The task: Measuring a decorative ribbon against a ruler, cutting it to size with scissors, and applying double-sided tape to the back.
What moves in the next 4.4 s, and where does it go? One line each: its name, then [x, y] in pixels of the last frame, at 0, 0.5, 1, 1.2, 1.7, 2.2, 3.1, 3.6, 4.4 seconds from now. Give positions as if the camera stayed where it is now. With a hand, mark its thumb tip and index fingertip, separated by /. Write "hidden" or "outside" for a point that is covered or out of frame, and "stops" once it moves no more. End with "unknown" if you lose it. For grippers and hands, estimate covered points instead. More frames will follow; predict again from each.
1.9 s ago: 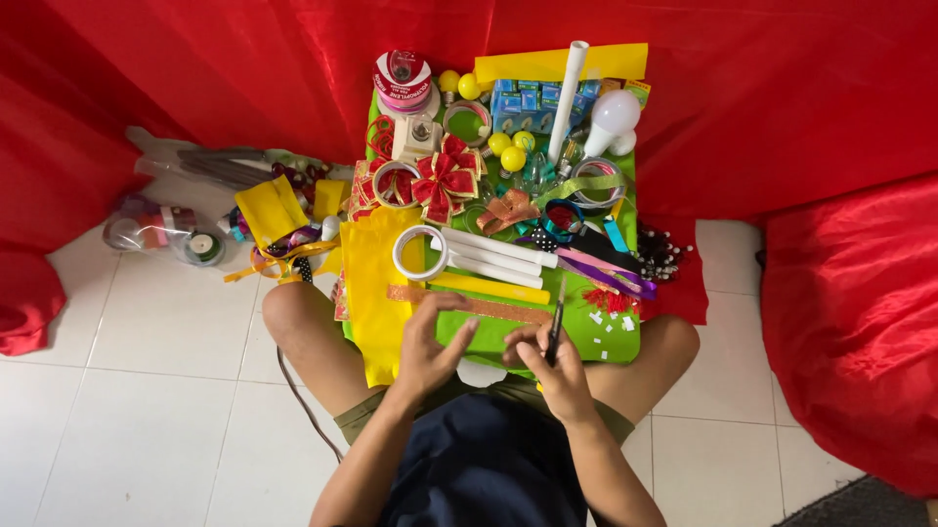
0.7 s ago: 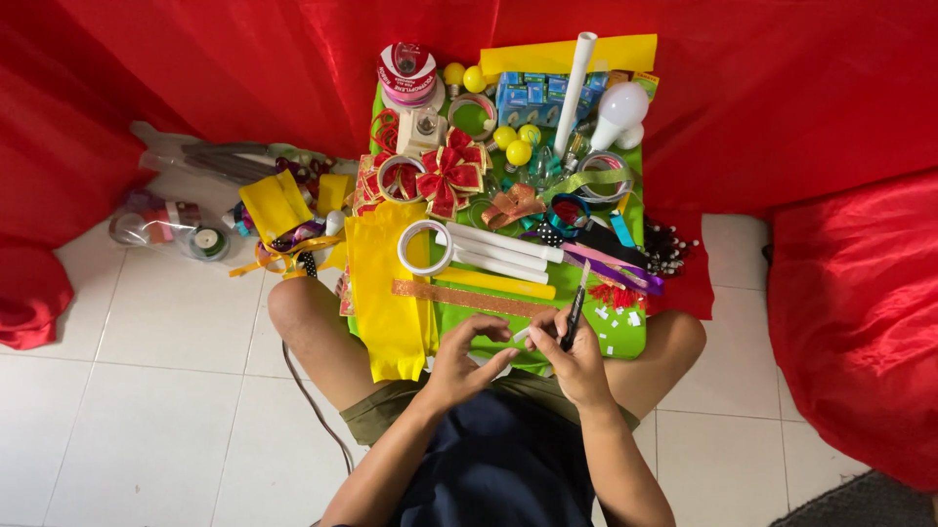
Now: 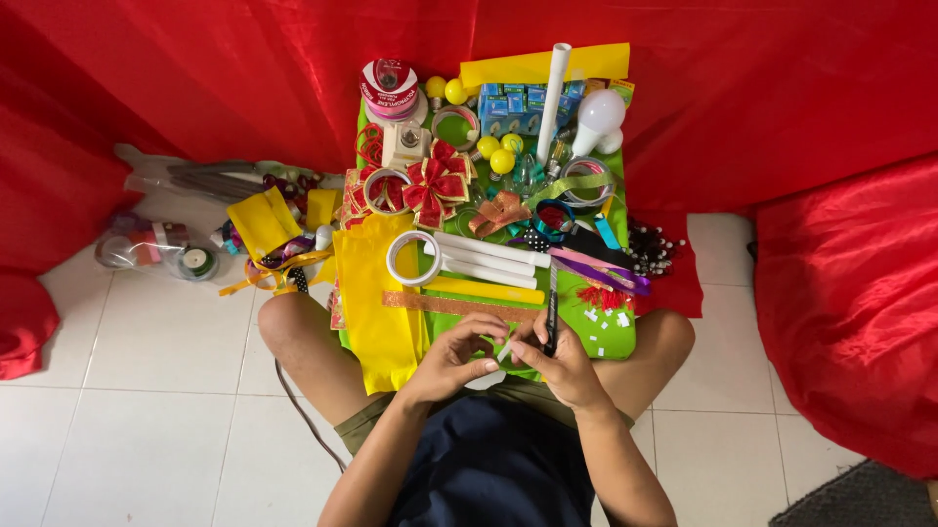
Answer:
black craft knife: [553, 313] [551, 312] [551, 312] [549, 316] [534, 338] [511, 354] stops
small white tape piece: [504, 351] [503, 355] [503, 353] [494, 345] [483, 337] [461, 328] [476, 336] stops
left hand: [500, 363]/[507, 332] [503, 369]/[510, 338] [504, 369]/[509, 339] [500, 359]/[499, 331] [489, 352]/[485, 323] [464, 341]/[467, 316] [482, 350]/[479, 324] [481, 347]/[478, 326] [481, 342]/[478, 333]
right hand: [517, 342]/[545, 342] [512, 345]/[541, 342] [514, 342]/[541, 338] [523, 340]/[540, 343] [528, 349]/[517, 354] [515, 360]/[509, 355] [505, 360]/[499, 351] [506, 359]/[500, 352] [509, 356]/[507, 354]

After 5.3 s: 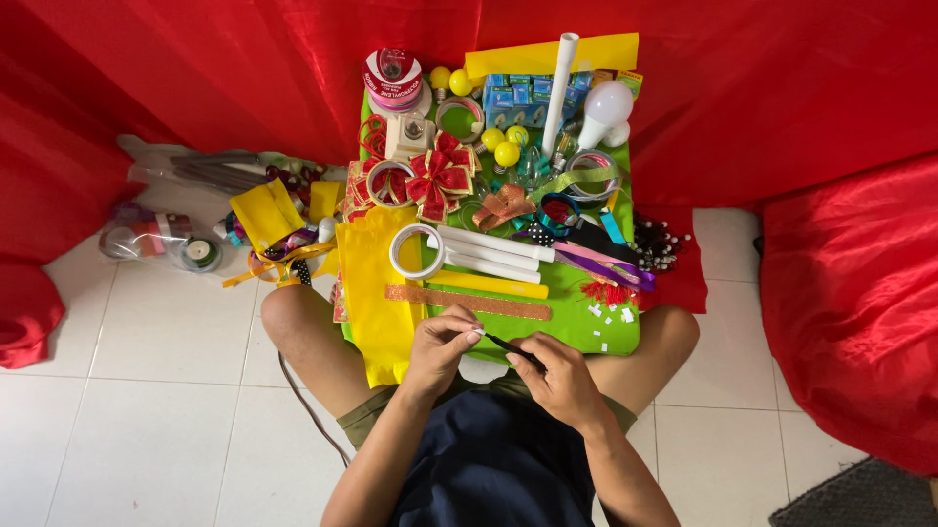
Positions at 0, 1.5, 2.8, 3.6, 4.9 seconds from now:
black craft knife: [510, 348] [512, 347] [497, 349] [585, 300] [601, 276]
small white tape piece: [478, 332] [475, 328] [466, 325] [411, 307] [509, 333]
left hand: [481, 336]/[477, 330] [477, 330]/[472, 327] [468, 327]/[465, 327] [409, 311]/[412, 306] [456, 325]/[500, 331]
right hand: [510, 351]/[505, 351] [499, 348]/[494, 349] [492, 348]/[486, 349] [572, 323]/[559, 313] [518, 334]/[509, 327]

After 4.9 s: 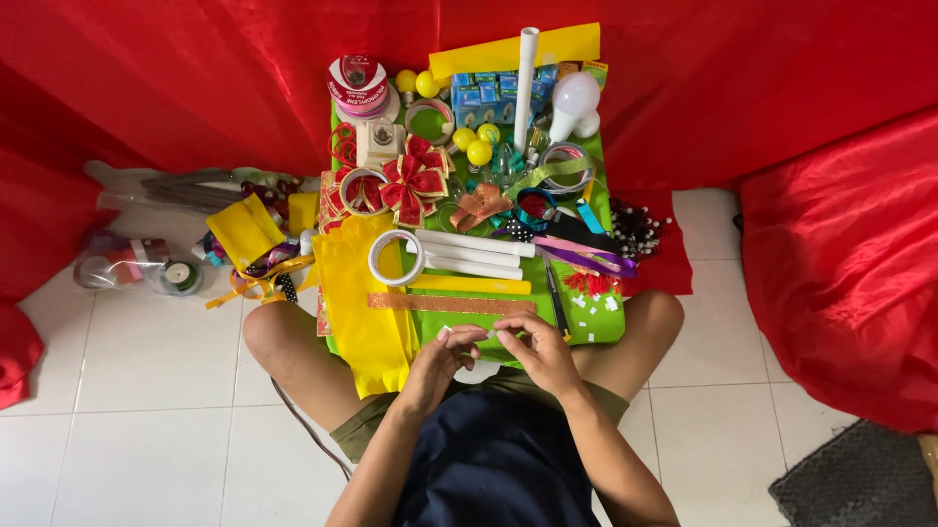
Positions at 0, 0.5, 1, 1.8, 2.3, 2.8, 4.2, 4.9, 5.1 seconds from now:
small white tape piece: [492, 334] [500, 336] [542, 302] [530, 310] stops
left hand: [440, 331]/[485, 333] [453, 332]/[492, 335] [516, 360]/[513, 328] [528, 362]/[519, 327] [527, 362]/[519, 327] [528, 361]/[519, 328] [528, 364]/[517, 332] [529, 359]/[521, 332] [522, 343]/[523, 329]
right hand: [501, 334]/[493, 328] [504, 335]/[501, 337] [549, 304]/[544, 304] [533, 305]/[533, 310] [534, 304]/[536, 308] [532, 309]/[536, 310] [545, 351]/[534, 341] [547, 346]/[536, 323] [539, 331]/[532, 321]

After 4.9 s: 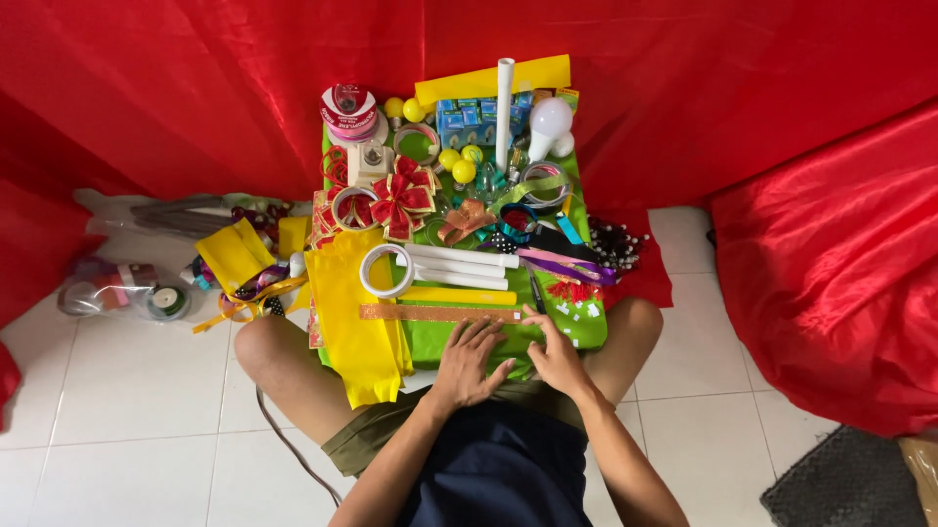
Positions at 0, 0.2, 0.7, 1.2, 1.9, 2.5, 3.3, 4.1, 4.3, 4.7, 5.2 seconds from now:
copper glitter ribbon strip: [441, 313] [441, 313] [441, 313] [441, 313] [441, 313] [441, 313] [441, 313] [445, 321] [445, 320] [436, 332] [442, 342]
yellow tube: [457, 296] [457, 296] [457, 296] [457, 296] [457, 296] [457, 296] [446, 298] [553, 295] [566, 302] [488, 323] [474, 324]
small white tape piece: [517, 315] [517, 315] [517, 315] [517, 315] hidden hidden hidden [514, 333] [517, 332] [452, 338] hidden
small white tape piece: hidden hidden hidden [503, 340] [500, 305] [396, 264] [403, 291] stops
left hand: [515, 363]/[507, 338] [508, 347]/[508, 335] [502, 339]/[507, 335] [506, 343]/[507, 336] [512, 364]/[504, 342] [506, 369]/[498, 344] [505, 367]/[500, 350] [487, 331]/[495, 318] [497, 327]/[499, 326] [439, 323]/[439, 312] [423, 327]/[439, 325]
right hand: [533, 351]/[521, 329] [524, 337]/[517, 327] [507, 345]/[498, 338] [510, 346]/[504, 344] [505, 306]/[502, 305] [396, 290]/[400, 294] [452, 308]/[446, 290] [557, 312]/[556, 283] [569, 324]/[572, 297] [503, 340]/[489, 320] [459, 339]/[457, 315]

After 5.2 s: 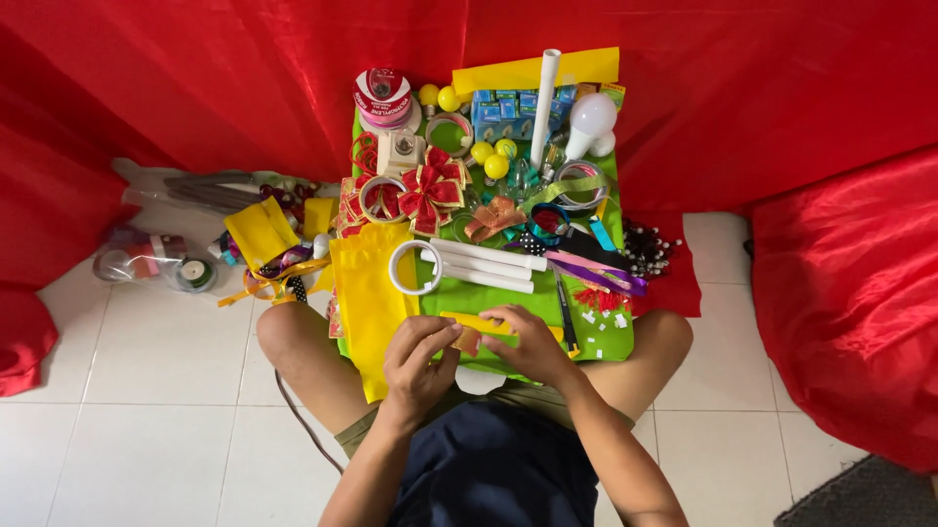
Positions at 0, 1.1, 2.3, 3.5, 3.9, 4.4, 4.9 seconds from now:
copper glitter ribbon strip: [463, 340] [491, 342] [490, 339] [494, 344] stops
left hand: [447, 330]/[465, 329] [474, 348]/[481, 350] [482, 342]/[481, 338] [493, 346]/[492, 341] stops
right hand: [481, 339]/[481, 315] [505, 341]/[516, 311] [510, 333]/[515, 316] [506, 344]/[512, 338] [503, 350]/[500, 346] [501, 351]/[498, 347] [498, 356]/[497, 350]

